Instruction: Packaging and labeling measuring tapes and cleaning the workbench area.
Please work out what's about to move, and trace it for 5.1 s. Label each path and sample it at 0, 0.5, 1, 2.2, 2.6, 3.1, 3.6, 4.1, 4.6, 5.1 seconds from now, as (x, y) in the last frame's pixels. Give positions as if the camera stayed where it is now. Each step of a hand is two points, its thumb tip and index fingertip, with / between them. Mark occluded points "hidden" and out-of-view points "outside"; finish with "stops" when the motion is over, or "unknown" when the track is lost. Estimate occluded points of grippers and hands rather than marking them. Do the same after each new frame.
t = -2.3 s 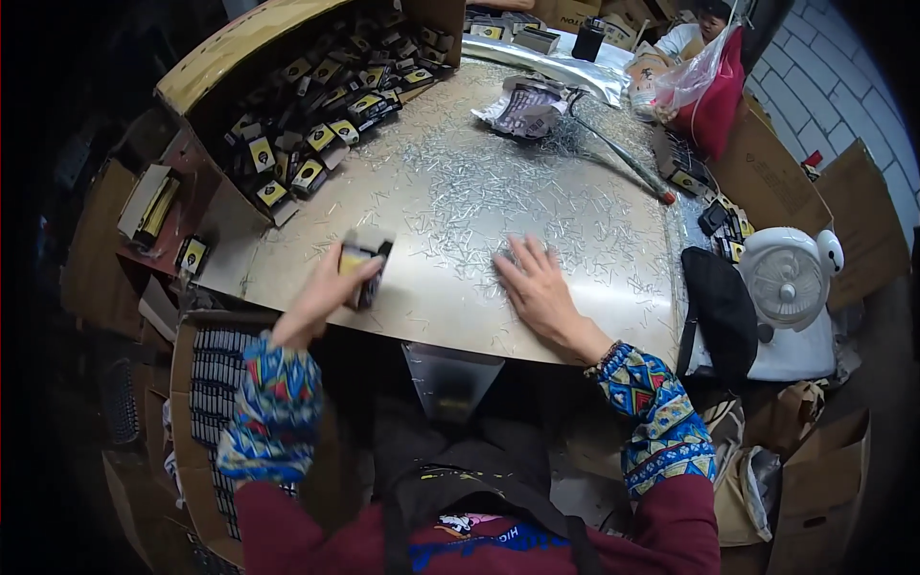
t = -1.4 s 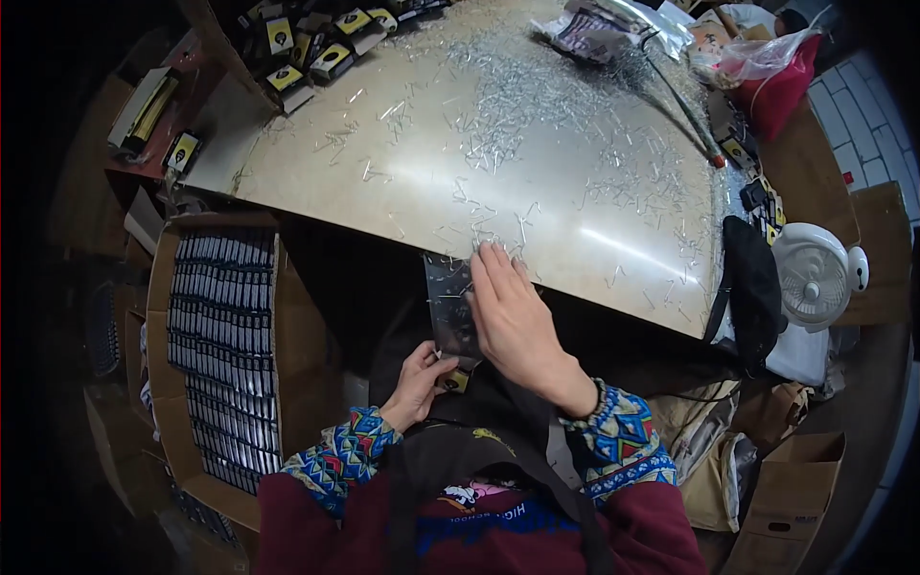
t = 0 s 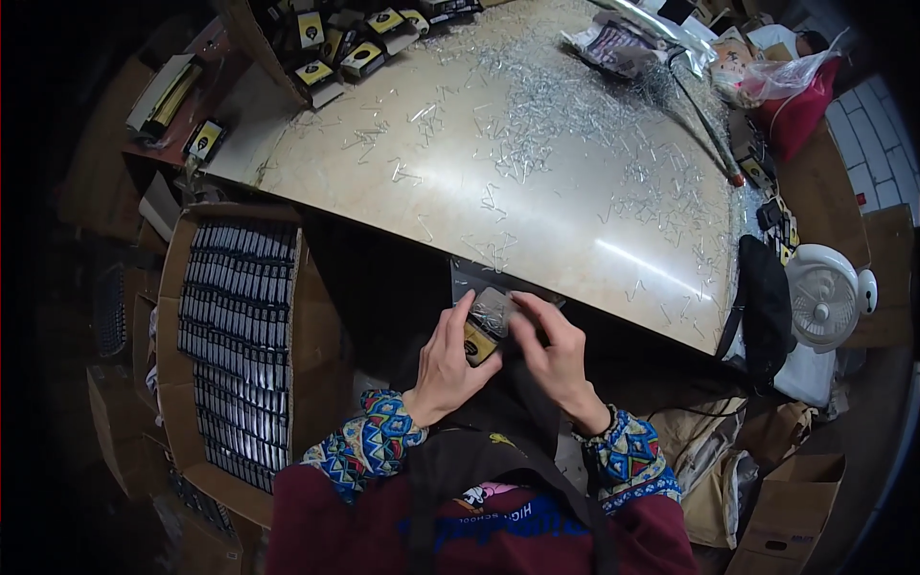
small yellow and black box: (482, 335) (483, 324) (488, 324) (577, 244) (599, 222) (523, 229) (228, 142) stops
small yellow and black box: hidden hidden hidden hidden hidden hidden hidden (451, 96) (488, 122) (452, 180)
large cardboard carton of small boxes: (331, 26) (331, 26) (331, 26) (331, 26) (331, 26) (331, 26) (331, 26) outside outside outside
pile of silver paper clips: (525, 122) (525, 122) (525, 122) (525, 122) (525, 122) (525, 122) (525, 122) (525, 122) (561, 110) (599, 138)
left hand: (497, 354)/(471, 293) (504, 339)/(472, 276) (499, 333)/(488, 288) (526, 314)/(501, 248) (523, 314)/(512, 258) (497, 242)/(492, 219) (305, 82)/(263, 80) (282, 82)/(275, 98) (472, 138)/(493, 102) (469, 179)/(464, 160)
right hand: (508, 326)/(515, 298) (498, 335)/(503, 300) (497, 330)/(498, 309) (599, 259)/(602, 233) (605, 236)/(609, 209) (564, 253)/(582, 207) (579, 255)/(586, 229) (566, 257)/(570, 235) (527, 175)/(529, 148) (585, 222)/(592, 191)

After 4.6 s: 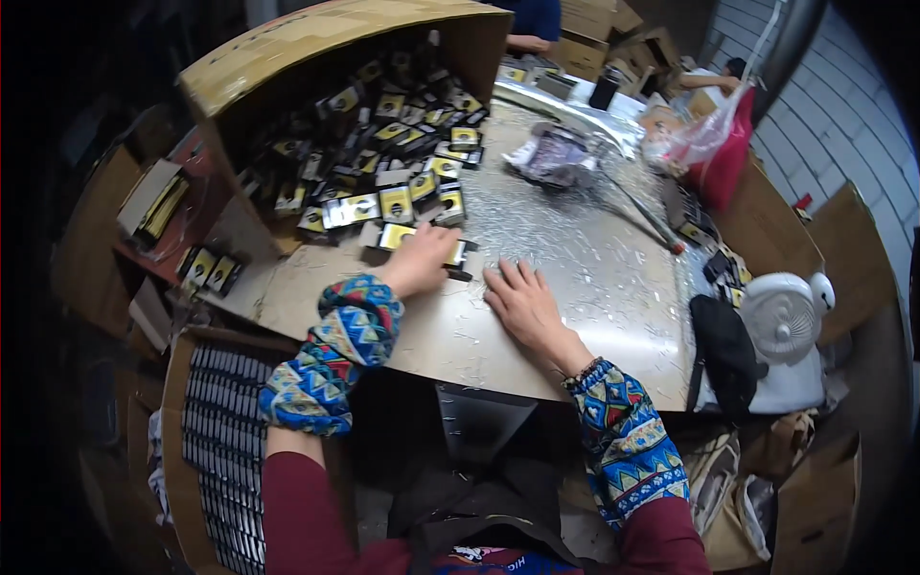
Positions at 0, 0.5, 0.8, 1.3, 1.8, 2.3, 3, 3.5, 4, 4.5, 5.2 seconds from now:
small yellow and black box: (451, 254) (430, 316) (405, 449) (468, 482) (463, 473) (452, 463) (473, 435) (467, 402) (235, 264) (212, 284) (212, 284)
small yellow and black box: (397, 239) (397, 239) (397, 239) (397, 239) (397, 239) (397, 239) (397, 239) (397, 239) (397, 239) (403, 249) (380, 292)
pile of silver paper clips: (510, 237) (546, 255) (528, 264) (522, 236) (522, 236) (522, 236) (522, 236) (522, 236) (522, 236) (526, 224) (549, 312)
left hand: (440, 271)/(453, 234) (443, 314)/(436, 295) (399, 427)/(406, 418) (463, 462)/(465, 451) (481, 477)/(455, 455) (472, 470)/(436, 436) (486, 443)/(461, 414) (478, 420)/(451, 377) (259, 265)/(234, 254) (390, 261)/(388, 236) (388, 315)/(371, 262)
right hand: (490, 297)/(489, 272) (546, 328)/(548, 300) (515, 312)/(519, 282) (480, 414)/(477, 378) (484, 475)/(465, 457) (468, 465)/(464, 445) (485, 434)/(482, 419) (505, 417)/(495, 399) (510, 422)/(498, 410) (505, 272)/(508, 250) (556, 318)/(552, 299)

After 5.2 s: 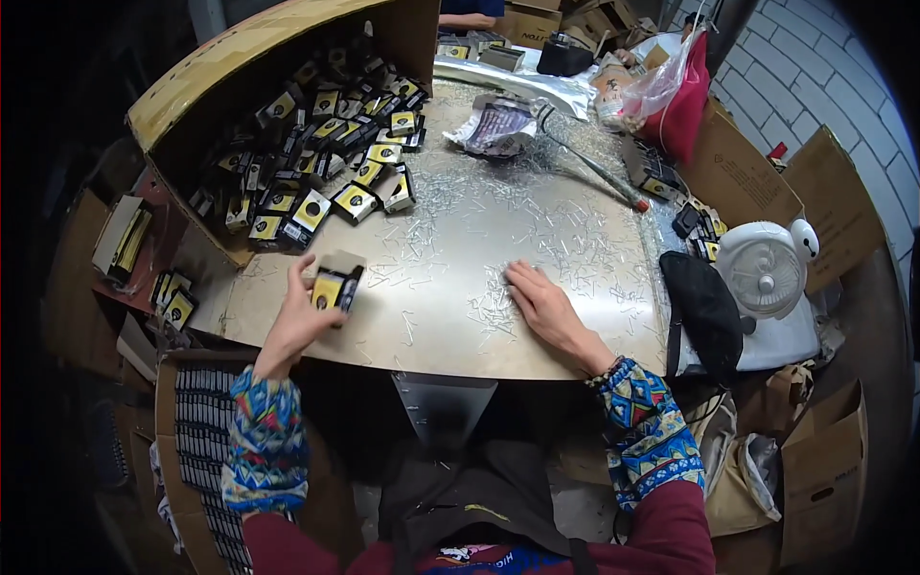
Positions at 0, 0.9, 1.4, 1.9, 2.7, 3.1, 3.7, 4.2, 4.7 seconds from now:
small yellow and black box: (332, 290) (448, 470) (436, 458) (427, 464) (426, 433) (427, 427) (212, 304) (195, 303) (195, 303)
small yellow and black box: (309, 213) (309, 213) (309, 213) (309, 213) (309, 213) (309, 213) (309, 213) (309, 213) (354, 246)
pile of silver paper clips: (500, 287) (427, 416) hidden hidden hidden hidden hidden hidden hidden
left hand: (339, 312)/(317, 262) (445, 456)/(444, 446) (455, 470)/(425, 440) (447, 472)/(411, 434) (446, 439)/(412, 409) (444, 437)/(415, 409) (230, 308)/(198, 286) (303, 244)/(282, 211) (351, 253)/(334, 216)
right hand: (511, 293)/(506, 273) (435, 392)/(431, 357) (455, 463)/(435, 448) (433, 454)/(428, 423) (439, 444)/(432, 428) (439, 430)/(434, 417) (460, 401)/(447, 388) (379, 296)/(372, 267) (532, 273)/(536, 245)

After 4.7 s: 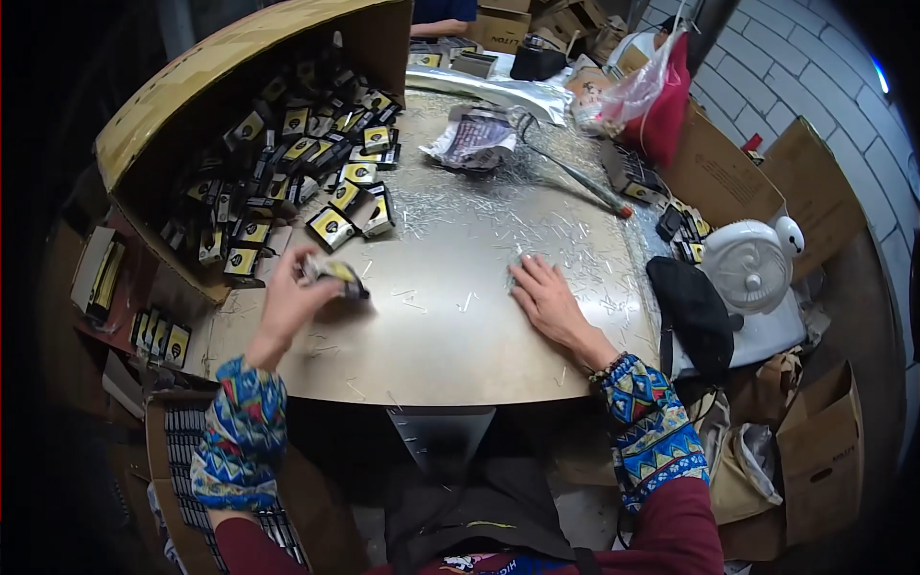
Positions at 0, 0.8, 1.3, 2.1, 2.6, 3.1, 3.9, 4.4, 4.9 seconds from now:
small yellow and black box: (335, 277) (411, 484) (448, 496) (438, 483) (407, 499) (431, 460) (435, 446) (434, 442) (337, 392)
left hand: (332, 285)/(312, 245) (402, 472)/(404, 461) (448, 482)/(442, 463) (457, 486)/(427, 464) (432, 498)/(393, 472) (456, 467)/(413, 425) (458, 448)/(415, 415) (452, 444)/(418, 421) (346, 405)/(303, 373)
right hand: (519, 290)/(521, 262) (429, 333)/(424, 305) (451, 446)/(426, 417) (460, 493)/(438, 477) (460, 475)/(447, 464) (460, 433)/(457, 422) (454, 445)/(445, 425) (449, 440)/(444, 425) (409, 418)/(394, 399)

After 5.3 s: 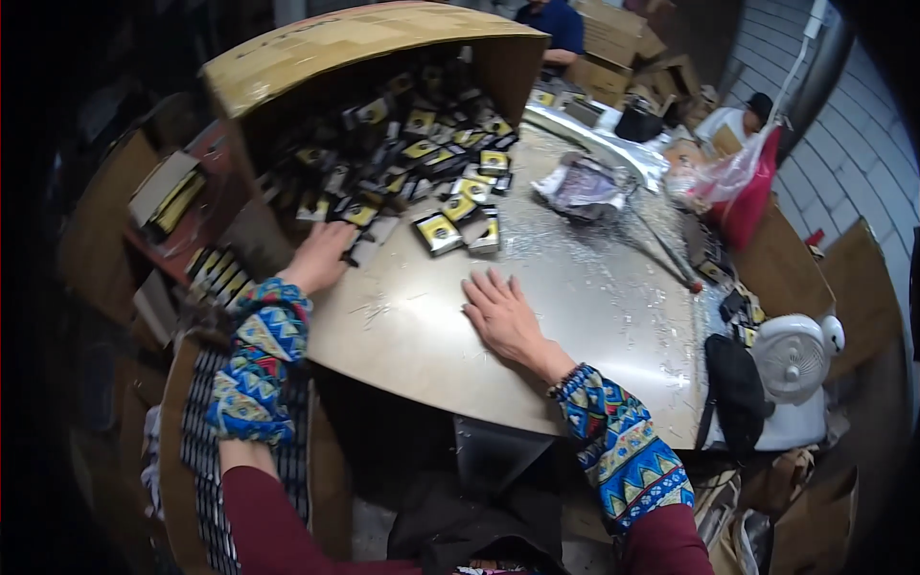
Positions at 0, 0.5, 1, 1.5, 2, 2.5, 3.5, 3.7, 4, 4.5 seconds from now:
small yellow and black box: (341, 247) (374, 281) (419, 455) (476, 509) (472, 500) (466, 491) (489, 464) (482, 457) (484, 460) (265, 303)
left hand: (343, 265)/(351, 226) (379, 301)/(365, 261) (401, 430)/(411, 425) (473, 495)/(469, 482) (480, 499)/(465, 477) (487, 505)/(457, 465) (498, 469)/(478, 440) (493, 467)/(472, 441) (492, 466)/(470, 431) (423, 253)/(417, 231)
right hand: (469, 310)/(468, 282) (578, 336)/(578, 308) (564, 332)/(574, 301) (479, 443)/(487, 407) (486, 505)/(472, 484) (486, 479)/(485, 462) (499, 465)/(500, 450) (494, 467)/(496, 457) (505, 459)/(500, 451) (652, 335)/(667, 316)

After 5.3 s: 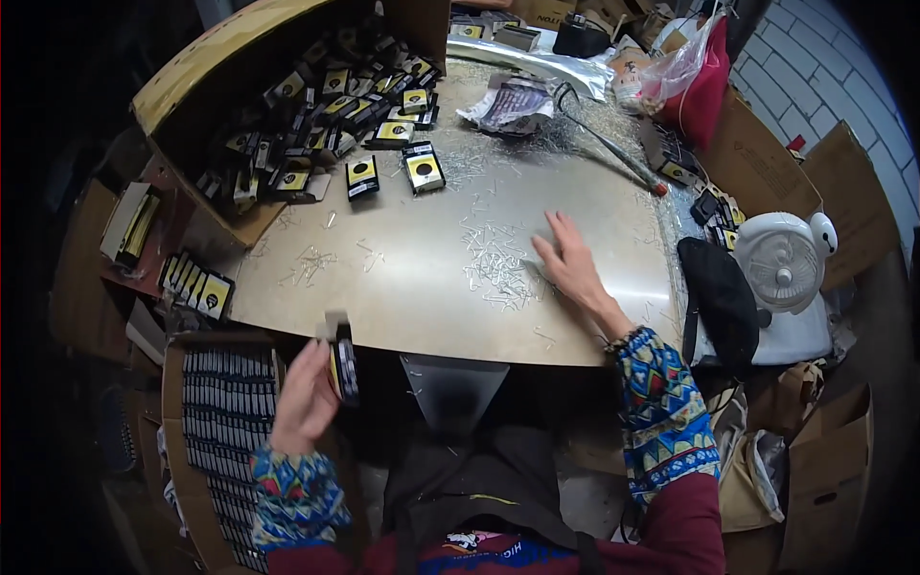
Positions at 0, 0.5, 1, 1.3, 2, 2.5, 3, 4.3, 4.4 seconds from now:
small yellow and black box: (342, 362) (448, 454) (450, 448) (435, 450) (429, 422) (437, 419) (436, 416) (514, 307) (456, 325)
left hand: (325, 343)/(337, 328) (450, 439)/(450, 428) (464, 455)/(445, 426) (452, 460)/(426, 426) (454, 427)/(417, 395) (454, 423)/(407, 380) (455, 423)/(413, 379) (448, 365)/(416, 325) (448, 334)/(430, 302)
right hand: (530, 240)/(540, 214) (425, 340)/(429, 305) (477, 408)/(456, 398) (456, 453)/(439, 435) (448, 430)/(440, 411) (449, 403)/(451, 381) (454, 398)/(452, 381) (534, 312)/(532, 288) (490, 323)/(488, 295)

